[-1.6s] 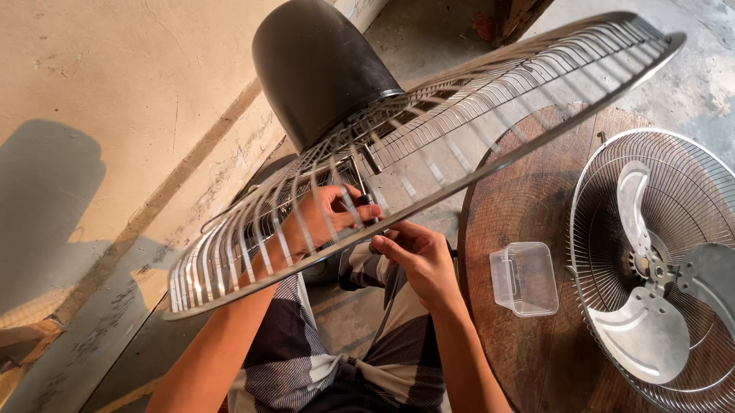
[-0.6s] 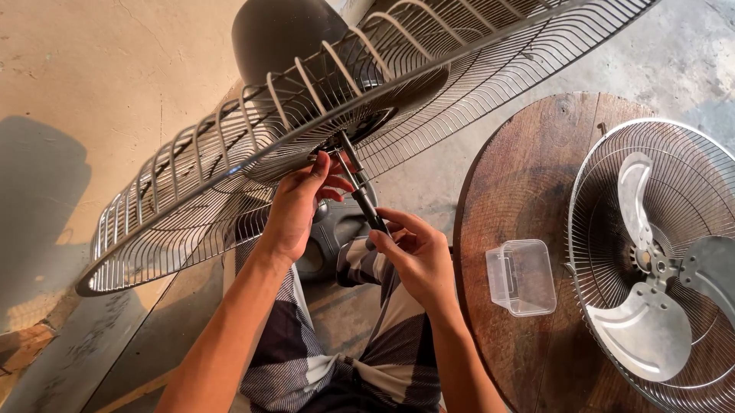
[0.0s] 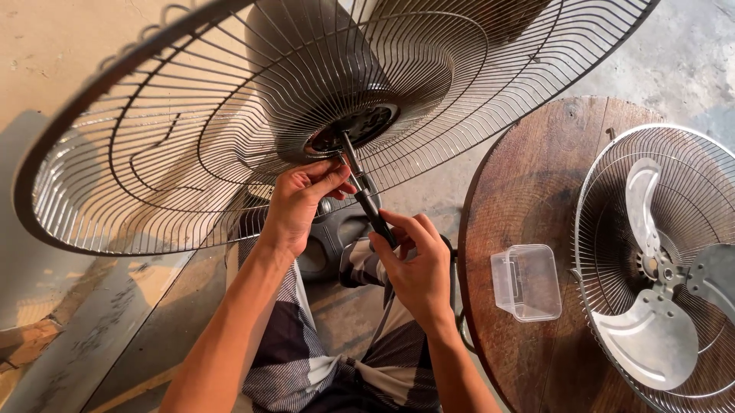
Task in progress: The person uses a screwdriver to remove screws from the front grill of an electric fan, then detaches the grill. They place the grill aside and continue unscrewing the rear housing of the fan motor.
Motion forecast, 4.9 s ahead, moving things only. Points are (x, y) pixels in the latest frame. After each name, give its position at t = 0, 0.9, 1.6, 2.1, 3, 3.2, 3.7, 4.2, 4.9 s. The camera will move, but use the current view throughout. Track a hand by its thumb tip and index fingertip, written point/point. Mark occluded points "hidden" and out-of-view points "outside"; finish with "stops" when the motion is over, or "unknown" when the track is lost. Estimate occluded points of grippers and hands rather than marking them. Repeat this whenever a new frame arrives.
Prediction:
dark wire rear fan grill: (339, 115) (346, 110) (347, 108) (350, 111) (355, 112) stops
left hand: (344, 170)/(352, 171) (330, 159)/(341, 166) (338, 158)/(345, 164) (346, 167)/(349, 166) (349, 165)/(353, 162) stops
right hand: (373, 236)/(380, 210) (379, 237)/(366, 220) (373, 239)/(374, 214) (369, 241)/(373, 214) (382, 236)/(369, 223) (380, 237)/(370, 223) (378, 238)/(376, 220) (386, 234)/(371, 224) (381, 239)/(363, 238)

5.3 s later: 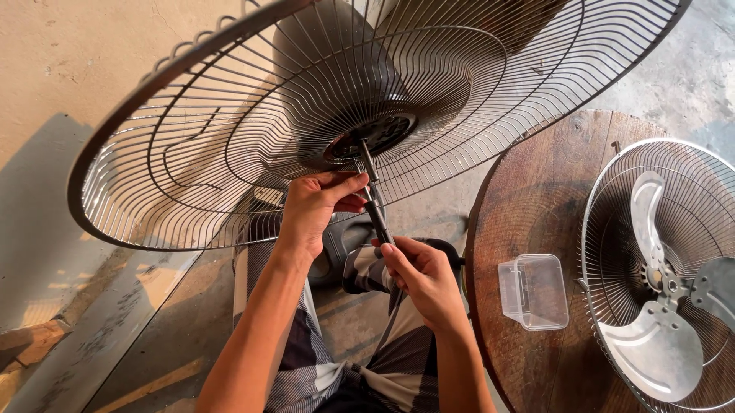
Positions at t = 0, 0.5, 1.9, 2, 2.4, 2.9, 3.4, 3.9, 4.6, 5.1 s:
left hand: (363, 178)/(363, 180) (358, 177)/(362, 180) (364, 178)/(368, 178) (362, 177)/(368, 176) (361, 177)/(365, 177) (358, 176)/(364, 176) (356, 173)/(361, 174) (356, 172)/(362, 174) (351, 167)/(358, 167) (349, 166)/(354, 166)
right hand: (387, 247)/(374, 243) (389, 240)/(367, 252) (384, 240)/(371, 246) (383, 240)/(373, 245) (375, 243)/(376, 243) (386, 233)/(367, 236) (381, 237)/(371, 233) (388, 235)/(363, 248) (379, 246)/(373, 237) (376, 247)/(382, 229)

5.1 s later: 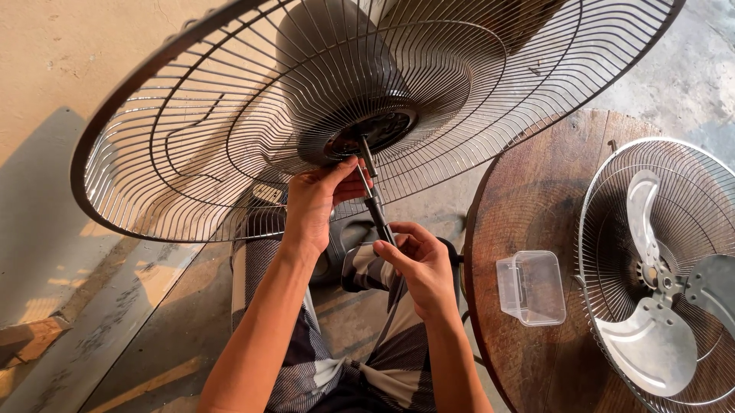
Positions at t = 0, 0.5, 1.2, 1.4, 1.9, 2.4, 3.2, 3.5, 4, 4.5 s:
right hand: (379, 244)/(384, 226) (384, 235)/(371, 234) (388, 233)/(382, 221) (383, 235)/(386, 217) (390, 231)/(373, 226) (382, 238)/(378, 224) (386, 235)/(373, 232) (382, 239)/(379, 229) (377, 243)/(383, 224) (389, 232)/(380, 222)

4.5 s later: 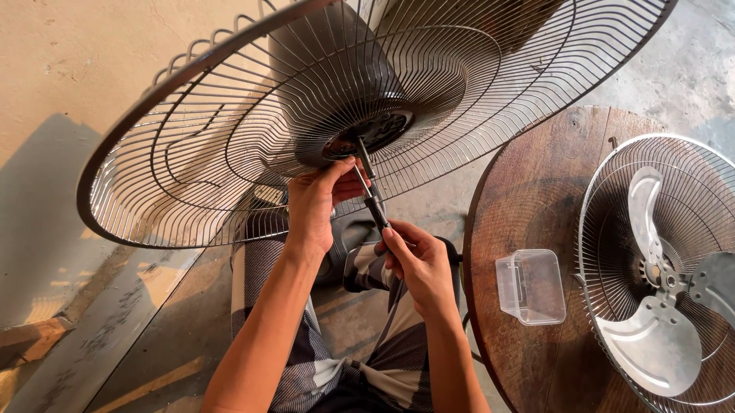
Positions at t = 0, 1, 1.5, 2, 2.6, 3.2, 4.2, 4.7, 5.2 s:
right hand: (388, 232)/(380, 222) (390, 231)/(372, 228) (383, 234)/(377, 223) (375, 238)/(383, 219) (392, 229)/(376, 223) (380, 238)/(381, 223) (379, 235)/(370, 229) (386, 235)/(379, 220) (374, 239)/(381, 215)

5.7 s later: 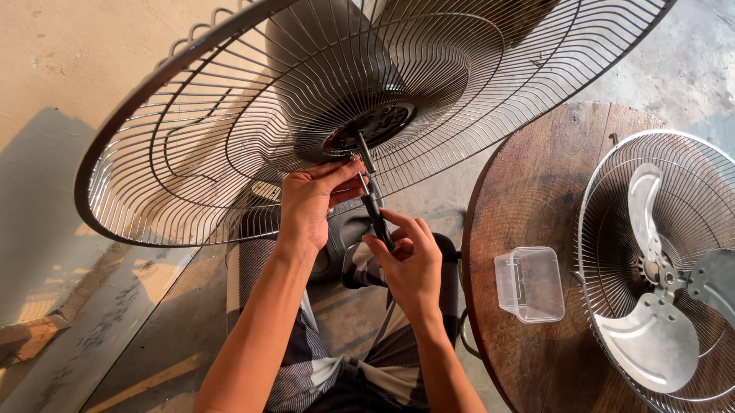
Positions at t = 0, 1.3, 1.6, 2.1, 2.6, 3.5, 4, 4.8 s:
dark wire rear fan grill: (362, 111) (364, 110) (363, 111) (359, 112) (360, 114) (349, 110) (358, 111) (376, 125)
right hand: (366, 241)/(381, 212) (373, 238)/(381, 212) (371, 239)/(381, 213) (384, 229)/(381, 206) (374, 237)/(380, 207) (367, 237)/(377, 208) (368, 232)/(380, 203) (386, 222)/(390, 200)

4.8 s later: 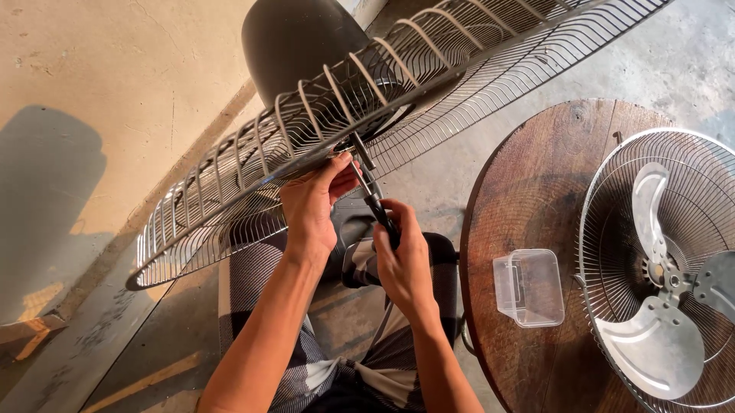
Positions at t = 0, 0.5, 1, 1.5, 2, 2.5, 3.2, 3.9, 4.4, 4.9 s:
black-handled screwdriver: (373, 202) (395, 190) (381, 159) (384, 155) (385, 157) (387, 163) (412, 180) (430, 173) (441, 160) (441, 156)
dark wire rear fan grill: (367, 124) (366, 125) (363, 120) (368, 117) (377, 116) (382, 120) (394, 136) (385, 148) (383, 157) (383, 156)
fan body with black motor housing: (312, 60) (311, 61) (315, 61) (322, 60) (323, 58) (320, 59) (327, 61) (331, 69) stops
small metal screw: hidden hidden hidden hidden hidden (358, 167) (387, 184) (402, 175) hidden hidden
left hand: (345, 159)/(345, 155) (344, 159)/(344, 156) (341, 156)/(340, 155) (342, 159)/(344, 166) (341, 162)/(348, 166) (342, 164)/(345, 161) (341, 164)/(344, 171) (337, 172)/(339, 176) (346, 175)/(348, 169) (384, 180)/(379, 180)
right hand: (379, 224)/(384, 201) (379, 194)/(376, 194) (361, 164)/(358, 153) (358, 166)/(357, 152) (364, 164)/(360, 161) (367, 173)/(365, 170) (389, 189)/(386, 191) (405, 181)/(401, 182) (419, 166)/(415, 164) (417, 165)/(413, 164)

